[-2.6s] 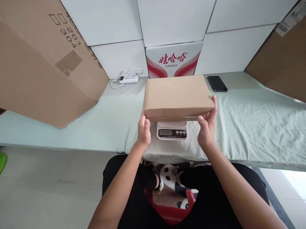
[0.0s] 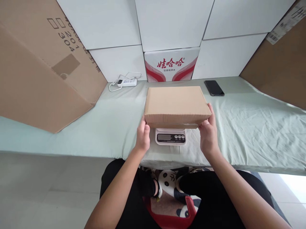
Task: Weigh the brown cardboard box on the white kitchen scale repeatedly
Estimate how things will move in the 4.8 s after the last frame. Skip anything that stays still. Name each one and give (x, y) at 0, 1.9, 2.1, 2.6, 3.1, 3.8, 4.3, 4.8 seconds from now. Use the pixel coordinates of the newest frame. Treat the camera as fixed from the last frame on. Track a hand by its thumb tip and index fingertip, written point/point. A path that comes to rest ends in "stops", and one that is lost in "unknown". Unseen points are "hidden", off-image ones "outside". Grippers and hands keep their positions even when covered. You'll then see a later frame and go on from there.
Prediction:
small brown cardboard box: (177, 107) (171, 91) (171, 91) (171, 91) (171, 92) (172, 88) (177, 105) (176, 108)
left hand: (146, 124)/(151, 110) (145, 94)/(149, 91) (146, 94)/(151, 92) (147, 93)/(152, 92) (147, 95)/(153, 93) (143, 96)/(151, 89) (143, 119)/(148, 107) (143, 124)/(148, 115)
right hand: (201, 121)/(208, 104) (195, 92)/(195, 85) (196, 91)/(194, 86) unknown

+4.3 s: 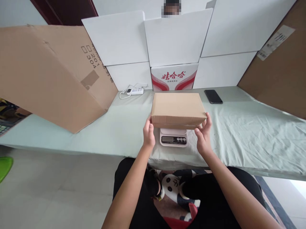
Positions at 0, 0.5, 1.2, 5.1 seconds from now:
left hand: (150, 122)/(154, 112) (150, 126)/(154, 119) (151, 126)/(153, 119) (154, 102)/(158, 102)

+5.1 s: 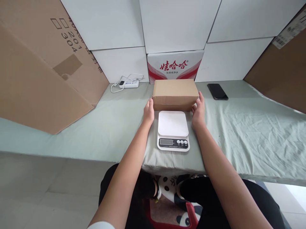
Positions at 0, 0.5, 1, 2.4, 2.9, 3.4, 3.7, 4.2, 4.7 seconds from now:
small brown cardboard box: (175, 95) (175, 95) (180, 90) (179, 112) stops

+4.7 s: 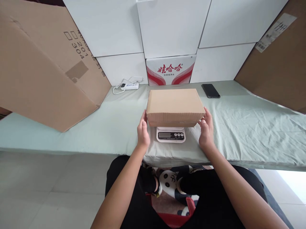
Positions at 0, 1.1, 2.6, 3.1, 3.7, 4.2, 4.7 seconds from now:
small brown cardboard box: (175, 108) (175, 108) (176, 108) (176, 88) (171, 95) stops
left hand: (143, 119)/(147, 110) (143, 120)/(149, 110) (146, 120)/(151, 111) (147, 101)/(152, 91) (148, 96)/(153, 96) (146, 96)/(148, 96) (145, 96)/(149, 95)
right hand: (201, 120)/(203, 108) (200, 119)/(197, 109) (196, 119)/(196, 106) (195, 100)/(203, 83) (186, 96)/(189, 89) (189, 96)/(194, 88) (191, 96)/(195, 89)

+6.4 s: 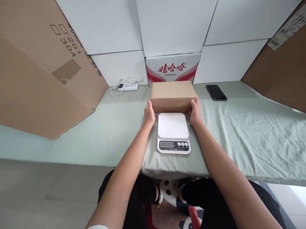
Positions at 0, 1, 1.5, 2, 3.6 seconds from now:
small brown cardboard box: (173, 97) (181, 112) (180, 114) stops
left hand: (147, 98)/(156, 99) (149, 130)/(157, 118) (149, 129)/(155, 117) (143, 129)/(143, 111) (137, 124)/(141, 112)
right hand: (190, 100)/(189, 92) (205, 125)/(212, 106) (204, 128)/(209, 107) (212, 125)/(220, 106) (223, 120)/(217, 109)

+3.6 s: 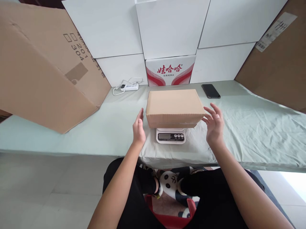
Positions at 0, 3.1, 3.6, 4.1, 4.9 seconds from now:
small brown cardboard box: (175, 109) (175, 109) (171, 94) (170, 94) (173, 103)
left hand: (138, 118)/(142, 108) (145, 95)/(151, 96) (149, 96)/(154, 97) (150, 96)/(156, 99) (144, 114)/(152, 105)
right hand: (213, 113)/(209, 104) (195, 96)/(195, 93) unknown

